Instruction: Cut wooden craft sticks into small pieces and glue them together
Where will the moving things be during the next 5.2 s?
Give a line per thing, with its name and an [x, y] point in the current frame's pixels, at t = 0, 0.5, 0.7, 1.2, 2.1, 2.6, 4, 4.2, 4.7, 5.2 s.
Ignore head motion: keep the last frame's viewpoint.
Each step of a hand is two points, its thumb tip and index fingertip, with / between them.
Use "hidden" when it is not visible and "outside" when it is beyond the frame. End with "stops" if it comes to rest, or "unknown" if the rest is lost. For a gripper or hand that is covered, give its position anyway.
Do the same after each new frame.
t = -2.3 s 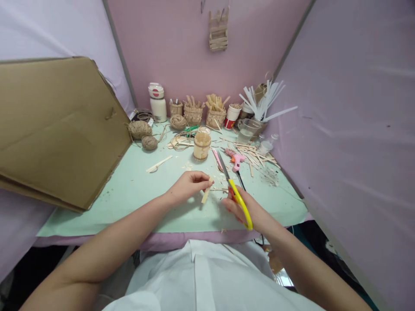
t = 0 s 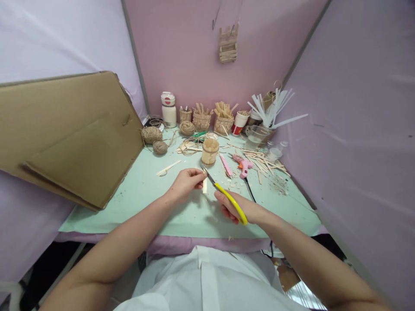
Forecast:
yellow and red handled scissors: [221, 189] [221, 191] [220, 190] [250, 152] [252, 151] [245, 152] [233, 157] [232, 157] [232, 158] [238, 167]
flat wooden craft stick: [205, 181] [205, 182] [204, 183] [194, 174] [196, 171] [196, 170] [211, 172] [212, 172] [207, 177] [208, 178]
left hand: [210, 173]/[207, 178] [211, 175]/[206, 180] [210, 176]/[205, 180] [200, 164]/[197, 167] [207, 173]/[210, 173] [194, 168]/[203, 167] [219, 174]/[214, 177] [218, 170]/[215, 175] [213, 171]/[212, 175] [214, 181]/[215, 178]
right hand: [213, 196]/[225, 210] [213, 198]/[230, 214] [212, 197]/[229, 214] [251, 149]/[240, 164] [245, 148]/[238, 159] [238, 150]/[233, 161] [216, 166]/[224, 166] [215, 167]/[223, 166] [215, 167]/[223, 166] [229, 170]/[227, 180]

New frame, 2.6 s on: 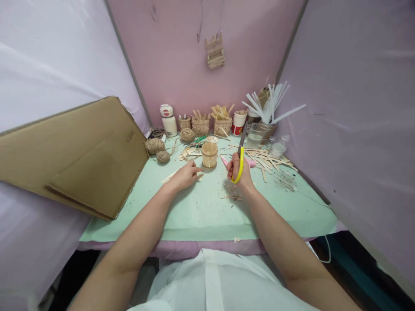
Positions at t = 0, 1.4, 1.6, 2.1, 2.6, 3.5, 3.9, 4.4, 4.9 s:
yellow and red handled scissors: [242, 152] [230, 159] [229, 159] [230, 159] [235, 168] [232, 196] [232, 195] [232, 196] [236, 201]
flat wooden craft stick: [198, 175] [211, 175] [211, 175] [207, 181] [207, 182] [210, 186] [212, 187] stops
left hand: [196, 173]/[204, 171] [218, 176]/[215, 179] [216, 173]/[215, 177] [212, 174]/[212, 178] [212, 184]/[214, 181] [216, 183]/[217, 182] [217, 184]/[218, 183] [217, 186]/[219, 185] [218, 187]/[220, 187]
right hand: [234, 151]/[231, 162] [214, 169]/[222, 168] [214, 170]/[222, 168] [214, 170]/[222, 168] [226, 172]/[226, 182] [228, 204]/[232, 213] [228, 204]/[232, 213] [228, 204]/[232, 214] [233, 208]/[238, 217]

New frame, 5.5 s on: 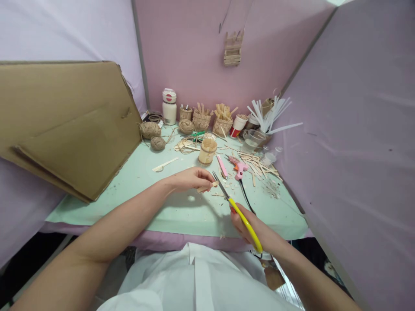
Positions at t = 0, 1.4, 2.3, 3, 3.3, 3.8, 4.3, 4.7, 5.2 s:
yellow and red handled scissors: [233, 204] [244, 174] [235, 188] [230, 199] [230, 198] [230, 199] [233, 202] [235, 205] [240, 204]
flat wooden craft stick: [209, 187] [209, 187] [212, 184] [217, 185] [217, 185] [217, 185] [216, 189] [215, 193] [214, 192]
left hand: [215, 186]/[215, 189] [218, 186]/[217, 188] [221, 182]/[218, 182] [222, 180]/[218, 181] [223, 181]/[218, 182] [223, 181]/[218, 182] [223, 183]/[218, 185] [222, 187]/[220, 189] [221, 187]/[221, 189]
right hand: [229, 215]/[235, 221] [222, 185]/[232, 179] [226, 196]/[227, 202] [222, 206]/[226, 212] [222, 207]/[228, 213] [221, 207]/[228, 216] [226, 209]/[234, 220] [229, 213]/[238, 224] [235, 211]/[241, 222]

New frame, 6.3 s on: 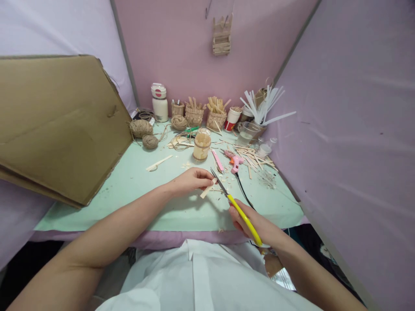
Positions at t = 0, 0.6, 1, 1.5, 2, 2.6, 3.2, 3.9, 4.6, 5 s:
yellow and red handled scissors: [232, 200] [232, 201] [244, 170] [237, 165] [234, 173] [225, 193] stops
flat wooden craft stick: [208, 188] [208, 190] [210, 192] [211, 192] [211, 185] [210, 180] stops
left hand: [216, 183]/[216, 185] [215, 185]/[216, 186] [217, 188]/[215, 192] [218, 187]/[220, 189] [217, 179]/[214, 183] [215, 175]/[213, 177] stops
right hand: [228, 206]/[237, 218] [229, 208]/[238, 219] [223, 185]/[231, 180] [217, 181]/[229, 177] [223, 181]/[227, 186] [216, 201]/[222, 207] stops

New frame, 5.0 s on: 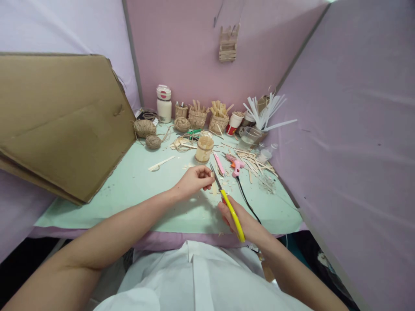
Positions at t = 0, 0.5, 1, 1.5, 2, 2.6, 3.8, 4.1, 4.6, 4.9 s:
yellow and red handled scissors: [225, 196] [226, 197] [229, 197] [228, 197] [228, 197] [229, 198] [230, 193] [232, 168] [226, 162] [233, 161]
flat wooden craft stick: [213, 183] [213, 184] [213, 180] [212, 181] [213, 182] [213, 182] [208, 174] [209, 172] [208, 174] [207, 178]
left hand: [218, 179]/[213, 179] [217, 180]/[213, 180] [218, 179]/[215, 180] [219, 180]/[215, 180] [219, 180]/[215, 181] [218, 181]/[215, 182] [212, 169]/[210, 170] [211, 168]/[208, 170] [212, 171]/[209, 171] [210, 176]/[208, 176]
right hand: [218, 202]/[223, 211] [219, 203]/[226, 213] [224, 202]/[228, 212] [223, 203]/[228, 212] [223, 203]/[228, 212] [225, 204]/[228, 214] [225, 198]/[227, 208] [213, 179]/[221, 179] [209, 173]/[219, 170] [217, 173]/[226, 172]

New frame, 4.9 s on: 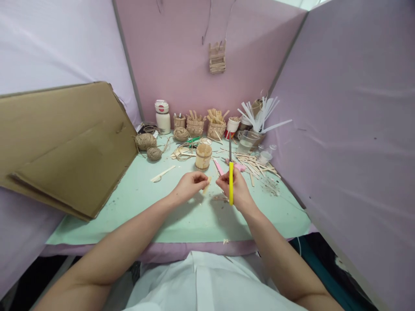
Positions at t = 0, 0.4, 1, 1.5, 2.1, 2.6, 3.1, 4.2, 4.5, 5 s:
yellow and red handled scissors: [231, 167] [245, 167] [225, 161] [211, 188] [205, 187] [205, 187] [206, 188] [221, 166] [235, 163] [225, 183]
flat wooden craft stick: [207, 185] [207, 186] [204, 181] [192, 175] [191, 178] [191, 178] [192, 179] [181, 176] [181, 174] [208, 202]
left hand: [210, 183]/[208, 183] [212, 183]/[210, 183] [209, 177]/[207, 178] [195, 171]/[192, 174] [195, 173]/[192, 176] [195, 173]/[192, 176] [196, 174]/[194, 177] [186, 168]/[183, 170] [185, 166]/[182, 168] [212, 202]/[210, 194]
right hand: [216, 180]/[225, 177] [232, 179]/[242, 176] [212, 171]/[220, 171] [203, 192]/[212, 203] [197, 195]/[210, 207] [198, 195]/[210, 207] [198, 195]/[211, 207] [216, 167]/[219, 188] [228, 165]/[226, 181] [214, 196]/[224, 193]

